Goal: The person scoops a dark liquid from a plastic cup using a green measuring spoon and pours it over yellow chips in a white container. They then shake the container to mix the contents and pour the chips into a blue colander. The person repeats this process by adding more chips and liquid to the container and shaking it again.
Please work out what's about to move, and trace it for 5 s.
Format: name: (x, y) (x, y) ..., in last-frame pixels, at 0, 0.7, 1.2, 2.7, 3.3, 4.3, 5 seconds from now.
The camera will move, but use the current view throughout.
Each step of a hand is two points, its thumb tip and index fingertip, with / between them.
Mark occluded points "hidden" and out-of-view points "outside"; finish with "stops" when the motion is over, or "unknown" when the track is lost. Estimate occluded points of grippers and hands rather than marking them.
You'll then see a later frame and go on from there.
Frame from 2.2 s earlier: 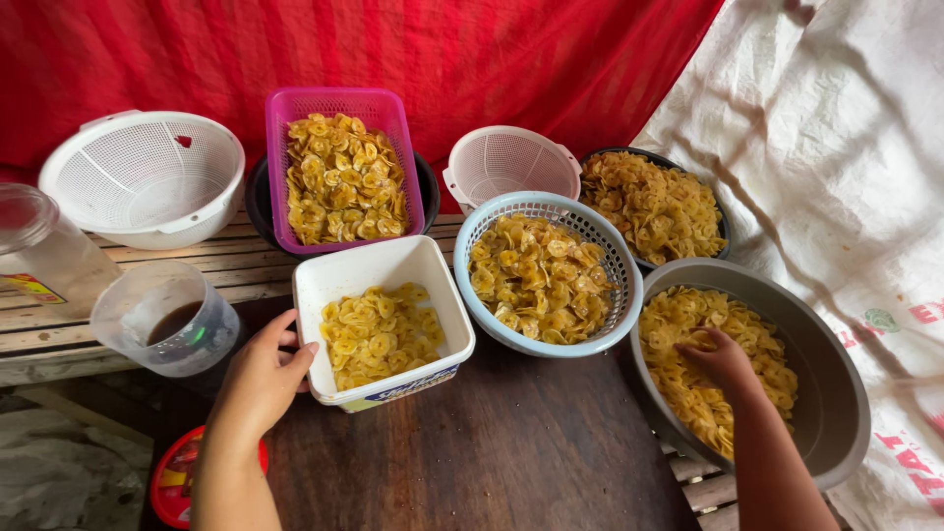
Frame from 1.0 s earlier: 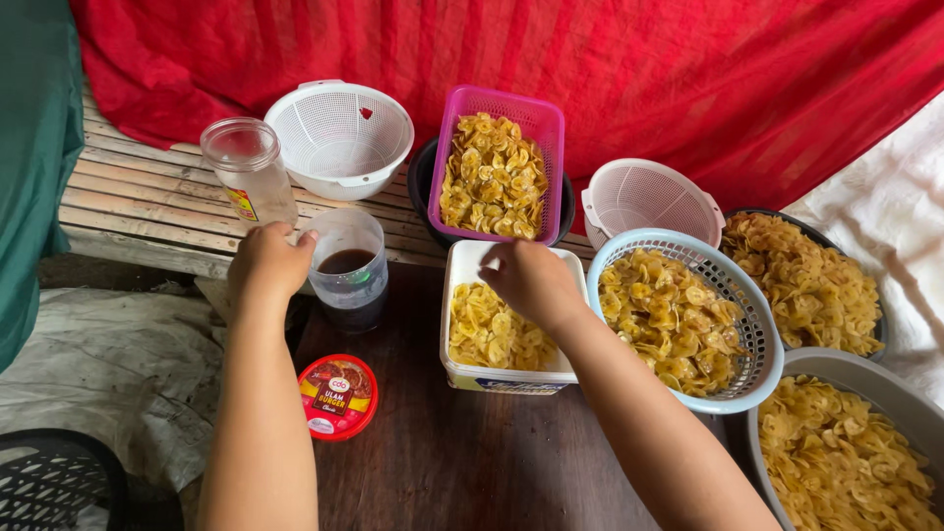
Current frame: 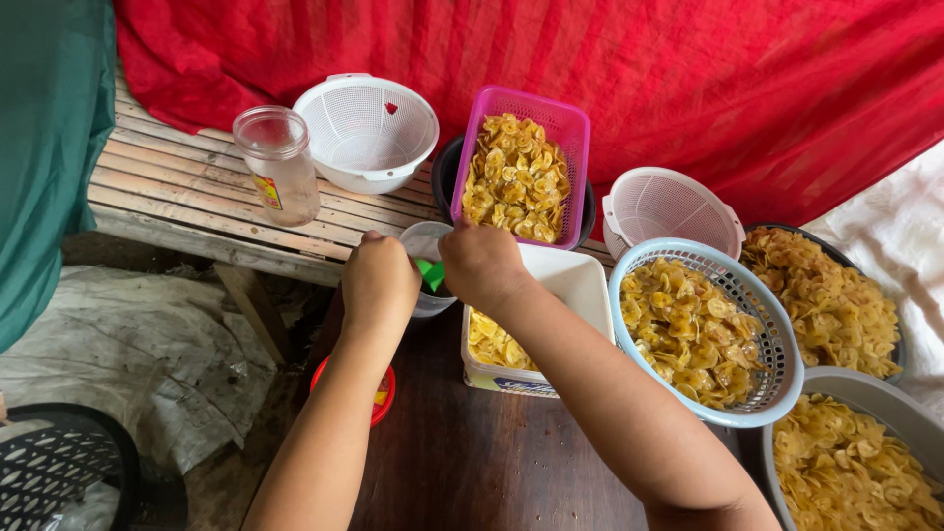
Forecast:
green measuring spoon: (431, 273) (455, 277) (498, 260) (436, 281) (456, 270) (486, 256) (449, 277)
right hand: (455, 265)/(456, 261) (500, 271)/(495, 272) (565, 264)/(558, 266) (450, 269)/(449, 268) (521, 270)/(516, 270) (554, 247)/(548, 238) (506, 266)/(500, 270)

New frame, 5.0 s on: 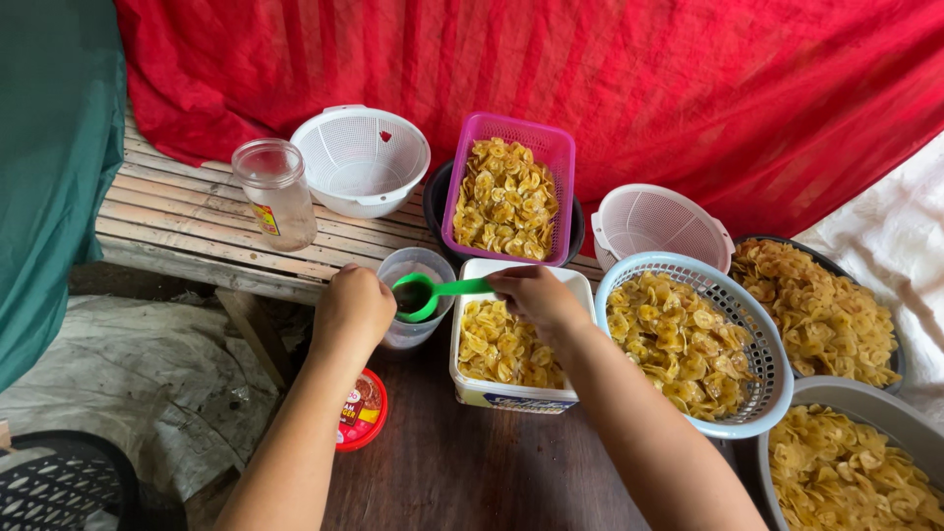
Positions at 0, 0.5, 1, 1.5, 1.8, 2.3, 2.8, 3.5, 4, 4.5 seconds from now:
white square plastic container: (524, 338) (524, 338) (524, 338) (524, 338) (524, 338) (520, 330) (524, 278) (522, 296) (510, 306) (511, 309)
translucent plastic measuring cup: (413, 296) (405, 293) (391, 296) (373, 281) (362, 268) stops
green measuring spoon: (438, 292) (545, 277) (542, 269) (380, 280) stops
left hand: (375, 279)/(373, 289) (369, 274)/(367, 282) (352, 273)/(352, 279) (332, 250)/(331, 259) (324, 238)/(324, 258) (459, 312)/(450, 314) (458, 294)/(456, 297) (451, 308)/(447, 289) stops
right hand: (492, 280)/(486, 284) (613, 276)/(600, 284) (585, 289)/(581, 272) (458, 281)/(459, 250) (578, 332)/(596, 317) (577, 347)/(590, 311) (593, 319)/(613, 275) (588, 339)/(598, 290) (574, 341)/(581, 290) (578, 345)/(582, 296)

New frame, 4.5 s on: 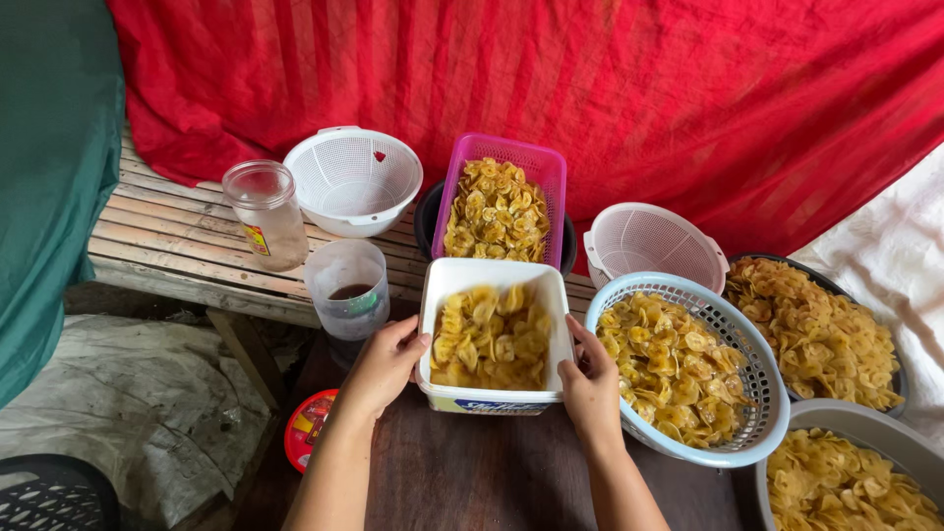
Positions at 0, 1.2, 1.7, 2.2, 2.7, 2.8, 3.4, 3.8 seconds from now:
white square plastic container: (493, 333) (502, 310) (499, 318) (496, 317) (496, 326) (500, 313) (487, 331) (492, 323)
right hand: (562, 370)/(566, 319) (575, 363)/(591, 314) (571, 370)/(585, 319) (566, 363)/(578, 314) (563, 368)/(571, 318) (569, 367)/(586, 321) (559, 370)/(568, 321) (561, 365)/(567, 317)

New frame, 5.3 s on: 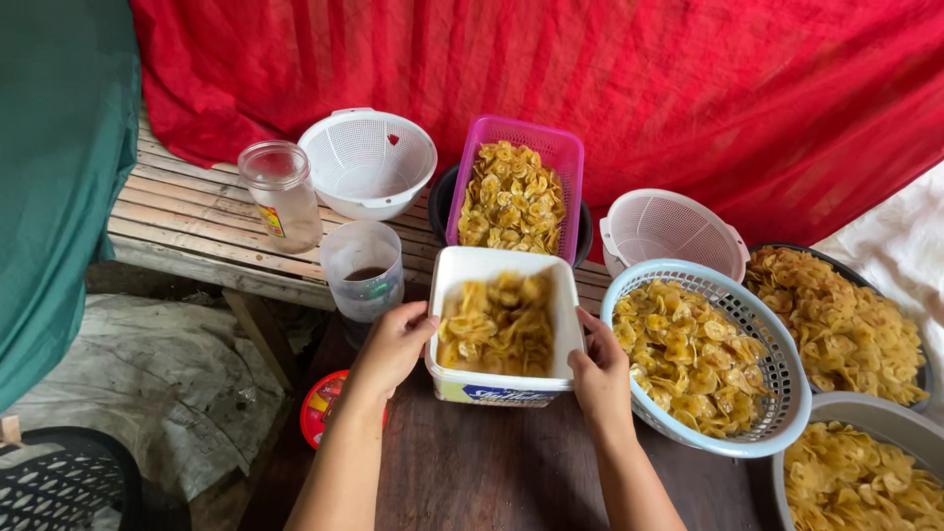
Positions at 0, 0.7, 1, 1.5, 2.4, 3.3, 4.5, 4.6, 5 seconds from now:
white square plastic container: (504, 324) (516, 294) (509, 303) (510, 300) (501, 329) (511, 309) (500, 322) (506, 311) (503, 311)
right hand: (570, 359)/(575, 312) (585, 357)/(599, 305) (578, 355)/(590, 305) (580, 359)/(596, 310) (569, 364)/(574, 318) (582, 358)/(596, 307) (567, 362)/(574, 316) (575, 358)/(587, 312) (572, 362)/(583, 313)

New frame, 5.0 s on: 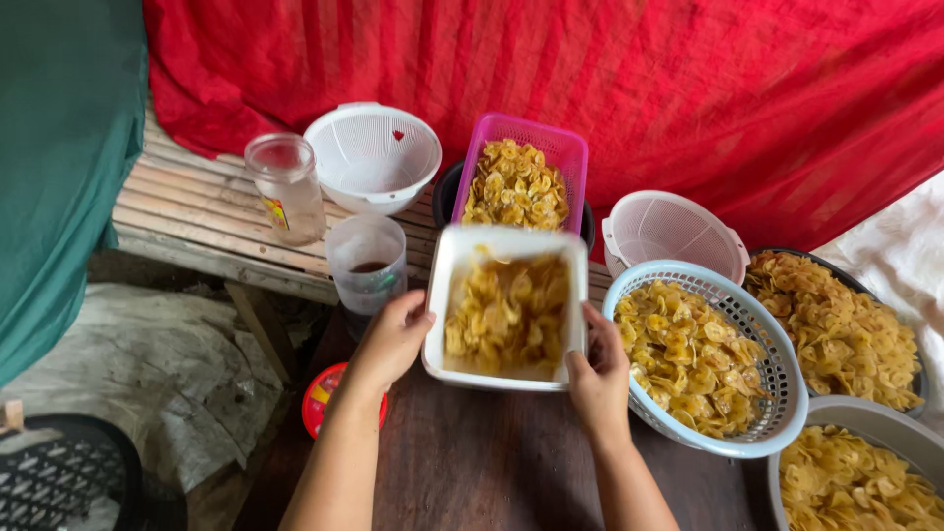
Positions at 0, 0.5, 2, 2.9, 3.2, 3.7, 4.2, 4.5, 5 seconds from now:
white square plastic container: (506, 307) (507, 305) (509, 307) (506, 310) (500, 327) (507, 305) (514, 293) (515, 301) (520, 299)
left hand: (437, 318)/(442, 312) (437, 324)/(442, 315) (434, 316)/(439, 294) (439, 320)/(446, 304) (438, 320)/(445, 305) (436, 318)/(443, 301) (436, 311)/(437, 289) (440, 318)/(444, 297) (443, 316)/(443, 296)
right hand: (573, 359)/(585, 311) (576, 363)/(589, 313) (583, 357)/(597, 308) (574, 362)/(586, 313) (566, 366)/(571, 322) (572, 362)/(588, 313) (586, 354)/(606, 308) (583, 362)/(599, 313) (593, 356)/(611, 308)

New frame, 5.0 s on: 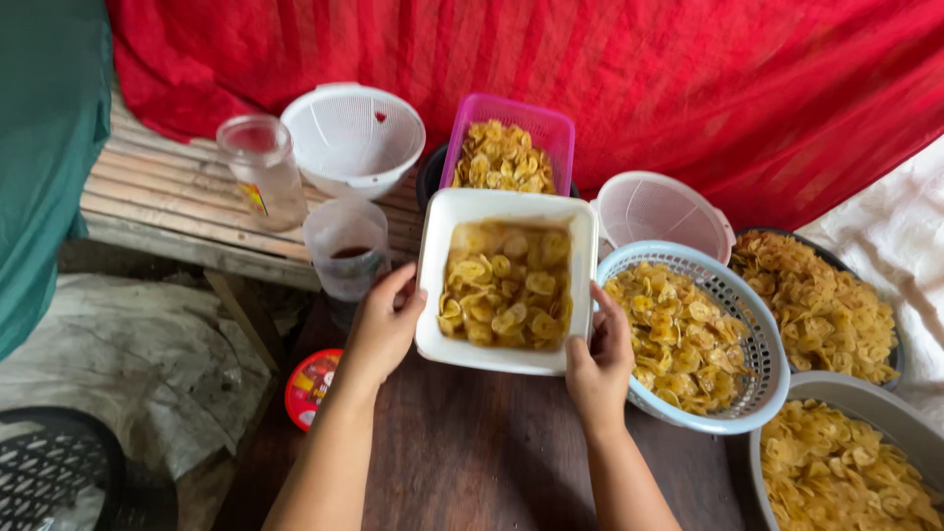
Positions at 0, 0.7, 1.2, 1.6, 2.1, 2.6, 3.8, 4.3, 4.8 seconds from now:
white square plastic container: (506, 282) (496, 302) (494, 308) (507, 279) (504, 285) (504, 290) (505, 280) (507, 285) (506, 288)
right hand: (580, 338)/(598, 288) (565, 341)/(572, 293) (561, 343)/(567, 296) (577, 337)/(595, 289) stops

